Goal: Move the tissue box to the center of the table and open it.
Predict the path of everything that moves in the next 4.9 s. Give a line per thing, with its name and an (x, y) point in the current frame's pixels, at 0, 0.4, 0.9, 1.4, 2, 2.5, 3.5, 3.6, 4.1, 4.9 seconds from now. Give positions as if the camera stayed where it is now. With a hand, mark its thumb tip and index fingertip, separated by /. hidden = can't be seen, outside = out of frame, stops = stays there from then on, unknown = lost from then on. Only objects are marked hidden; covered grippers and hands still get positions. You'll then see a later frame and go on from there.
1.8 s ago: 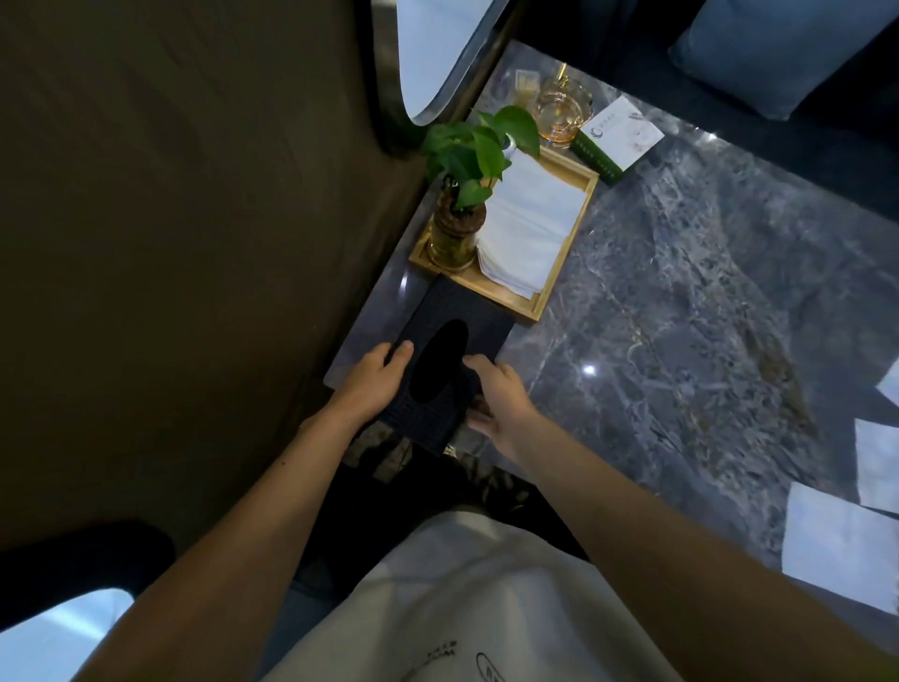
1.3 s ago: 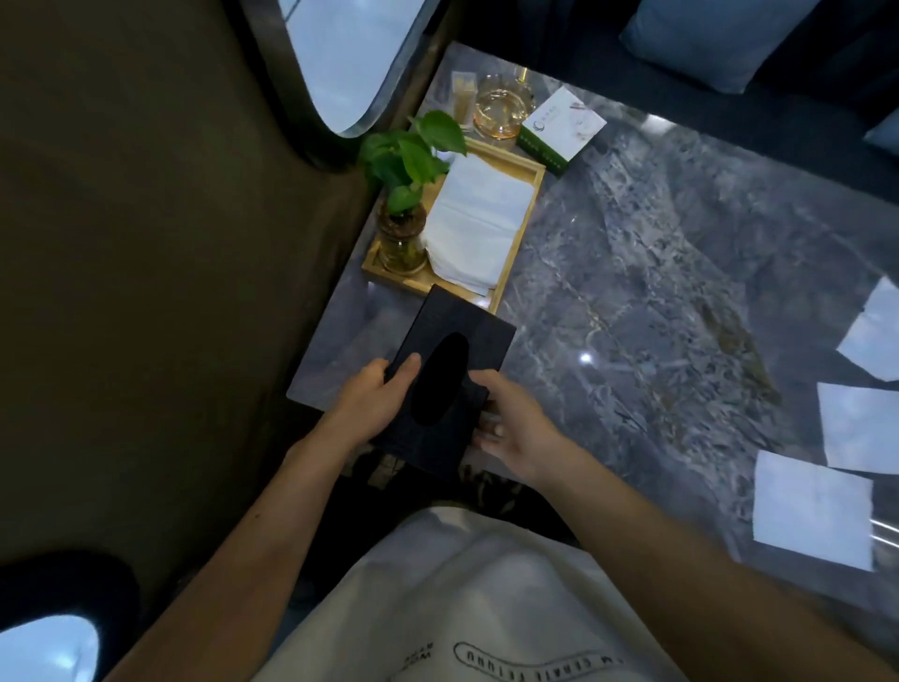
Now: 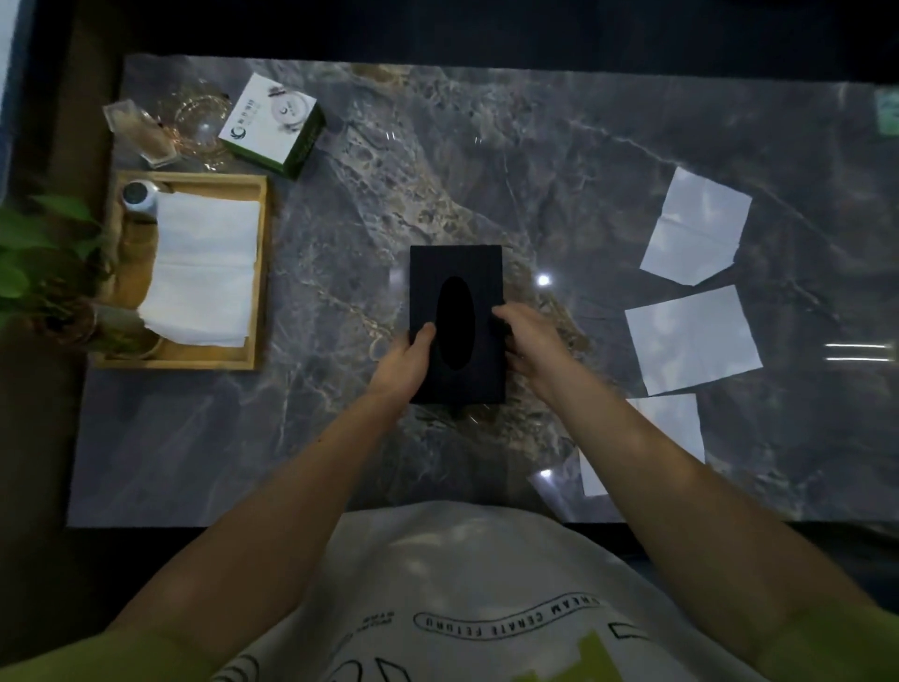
black tissue box: (457, 323) (460, 324) (460, 324) (467, 325) (470, 320) (486, 319) (464, 330) (454, 331) (440, 336) (441, 337)
left hand: (433, 316)/(426, 330) (431, 319)/(427, 336) (428, 332)/(427, 336) (409, 327)/(422, 340) (437, 328)/(445, 319) (471, 327)/(455, 309) (391, 328)/(426, 330) (385, 330)/(418, 329) (381, 337)/(378, 324) (435, 370)/(379, 320)
right hand: (492, 311)/(486, 309) (493, 328)/(503, 305) (498, 333)/(507, 307) (505, 329)/(505, 310) (476, 312)/(477, 312) (484, 326)/(475, 321) (526, 317)/(519, 305) (516, 328)/(514, 311) (522, 360)/(518, 323) (519, 362)/(518, 319)

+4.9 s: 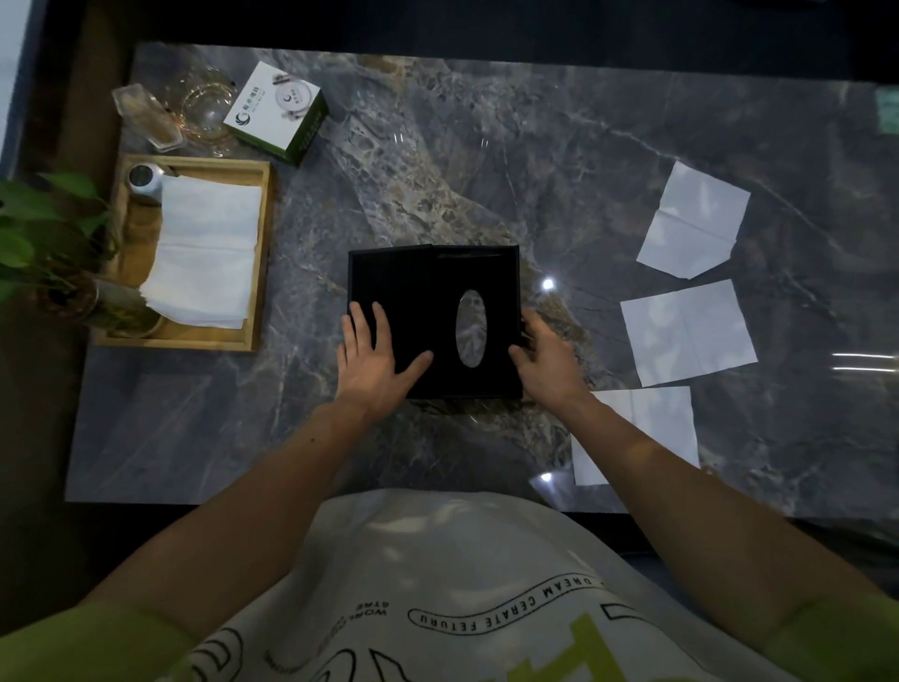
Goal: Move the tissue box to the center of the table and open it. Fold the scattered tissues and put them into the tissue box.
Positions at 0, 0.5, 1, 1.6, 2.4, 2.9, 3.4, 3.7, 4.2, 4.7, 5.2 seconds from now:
white tissue: (648, 427) (648, 427) (648, 427) (645, 448) (645, 414) (542, 378) (462, 356) (444, 348) (443, 343) (444, 353) (446, 362)
left hand: (429, 353)/(375, 303) (467, 351)/(430, 295) (611, 408)/(609, 370) (621, 426)/(616, 392) (603, 392)/(607, 393) (498, 335)/(508, 332) (419, 340)/(430, 320) (397, 337)/(405, 309) (388, 338)/(409, 321) (387, 328)/(416, 344) (425, 344)/(422, 300)
right hand: (512, 349)/(512, 306) (532, 358)/(552, 320) (666, 426)/(691, 404) (660, 454)/(685, 441) (655, 387)/(656, 388) (575, 364)/(557, 344) (507, 329)/(496, 317) (494, 323)/(488, 304) (498, 329)/(472, 323) (500, 315)/(477, 323) (484, 348)/(473, 314)

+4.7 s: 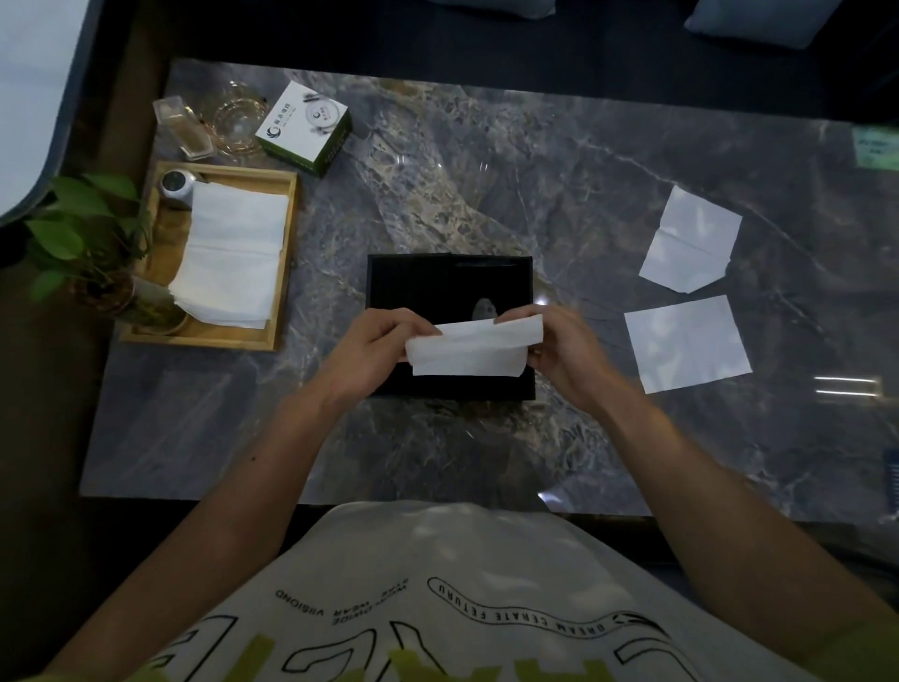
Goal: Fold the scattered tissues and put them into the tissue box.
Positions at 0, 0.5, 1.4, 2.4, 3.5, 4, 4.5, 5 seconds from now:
white tissue: (475, 347) (475, 358) (495, 347) (490, 323) (488, 328) (488, 330) (497, 321) (497, 321)
left hand: (417, 326)/(444, 341) (452, 341)/(450, 301) (463, 348)/(461, 344) (473, 355)/(464, 352) (463, 369)/(470, 341) (468, 384)/(472, 348) (524, 340)/(540, 322) (659, 358)/(625, 334)
right hand: (521, 317)/(502, 323) (505, 348)/(496, 316) (521, 338)/(522, 331) (513, 337)/(513, 338) (510, 365)/(496, 331) (504, 375)/(495, 344) (572, 360)/(571, 324) (709, 355)/(728, 324)

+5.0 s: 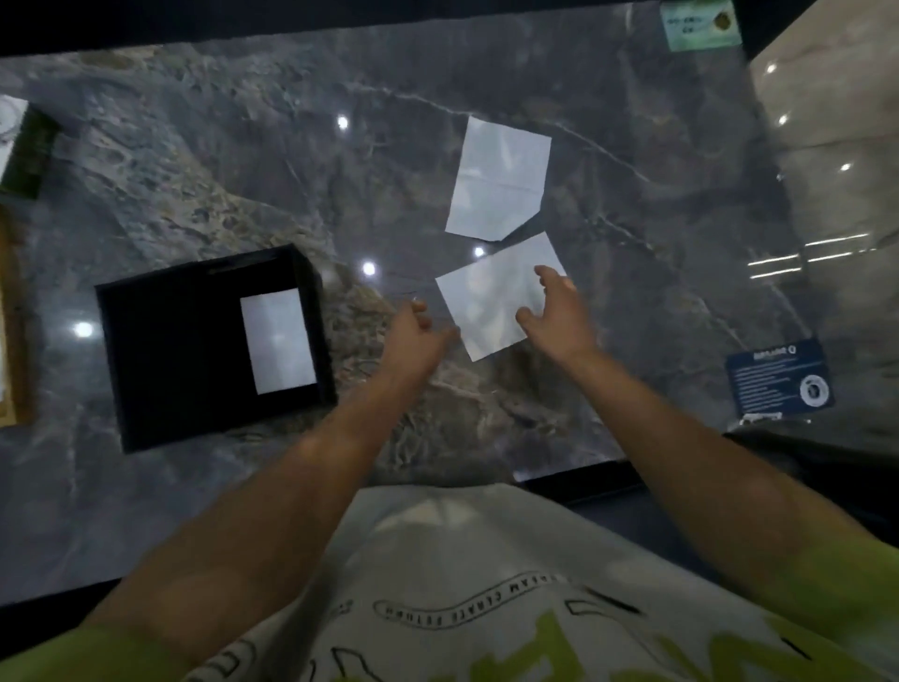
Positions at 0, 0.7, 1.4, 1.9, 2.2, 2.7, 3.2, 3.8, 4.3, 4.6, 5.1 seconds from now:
white tissue: (500, 294) (499, 298) (482, 296) (452, 310) (388, 315) (288, 339) (259, 364) (267, 357) (272, 329) (276, 330) (278, 333)
left hand: (454, 329)/(425, 307) (480, 307)/(452, 315) (465, 312)/(455, 309) (422, 328)/(430, 310) (367, 325)/(379, 312) (254, 320)/(294, 319) (240, 364)/(256, 343) (229, 369)/(220, 344) (241, 353)/(240, 320) (254, 369)/(263, 361) (263, 372)/(268, 346)
right hand: (519, 308)/(539, 268) (535, 290)/(556, 270) (534, 295)/(542, 295) (484, 297)/(491, 297) (419, 310)/(428, 308) (301, 343)/(303, 330) (279, 343)/(268, 320) (294, 345)/(278, 338) (292, 337)/(288, 318) (287, 345)/(296, 341) (291, 349)/(303, 341)

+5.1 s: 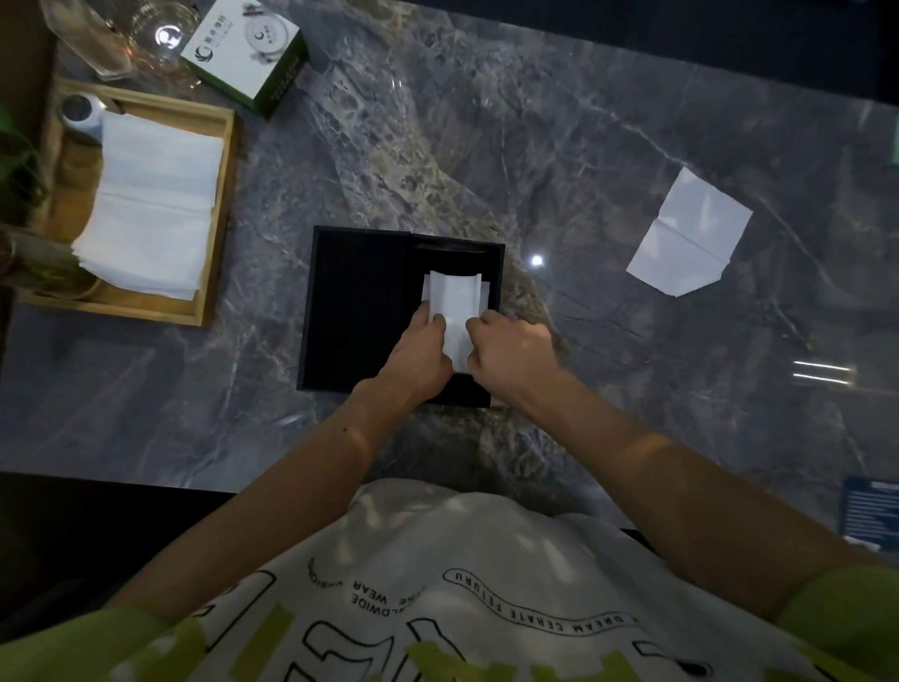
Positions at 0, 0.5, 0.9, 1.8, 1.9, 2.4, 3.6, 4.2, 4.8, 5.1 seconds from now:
white tissue: (457, 321) (456, 320) (456, 321) (445, 296) stops
white tissue with a folded corner: (690, 233) (690, 233) (690, 233) (690, 233) (690, 233) (690, 233) (674, 296) (568, 339) (465, 355) (453, 347)
left hand: (437, 354)/(440, 328) (436, 359)/(438, 329) (440, 363)/(439, 335) (617, 277)/(603, 237) (635, 273)/(616, 234) (685, 240)/(650, 214) (667, 272)/(669, 272) (546, 322)/(531, 300) (423, 341)/(423, 328) (413, 333)/(413, 329)
right hand: (479, 344)/(485, 338) (494, 362)/(500, 351) (475, 355)/(483, 342) (678, 292)/(703, 263) (701, 289)/(725, 270) (730, 268)/(742, 260) (712, 303)/(717, 281) (611, 344)/(612, 316) (500, 342)/(497, 321) (492, 328)/(491, 328)

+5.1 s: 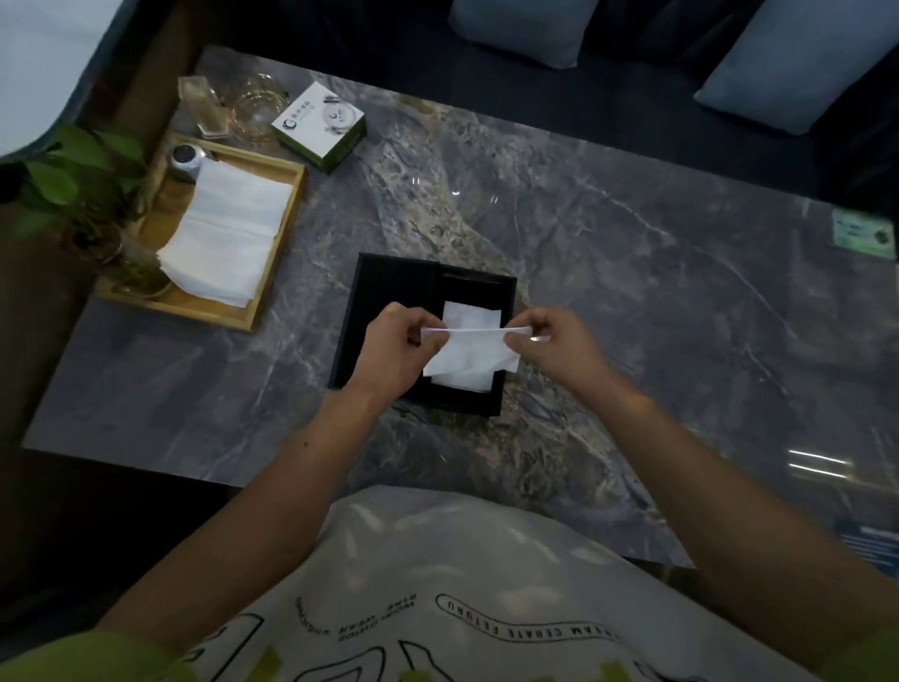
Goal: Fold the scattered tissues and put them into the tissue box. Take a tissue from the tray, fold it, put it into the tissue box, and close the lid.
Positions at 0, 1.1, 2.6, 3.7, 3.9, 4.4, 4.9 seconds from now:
white tissue with a folded corner: (473, 350) (481, 343) (467, 342) (460, 362) stops
left hand: (441, 332)/(441, 330) (443, 363)/(448, 358) (454, 383)/(453, 375) (303, 289)/(294, 275) (241, 259)/(217, 243) (221, 231)/(190, 204) (208, 207)/(185, 203)
right hand: (508, 334)/(506, 335) (485, 306)/(484, 299) (493, 355)/(488, 347) (378, 284)/(371, 251) (300, 268)/(297, 231) (250, 241)/(263, 214) (255, 246)/(266, 224)

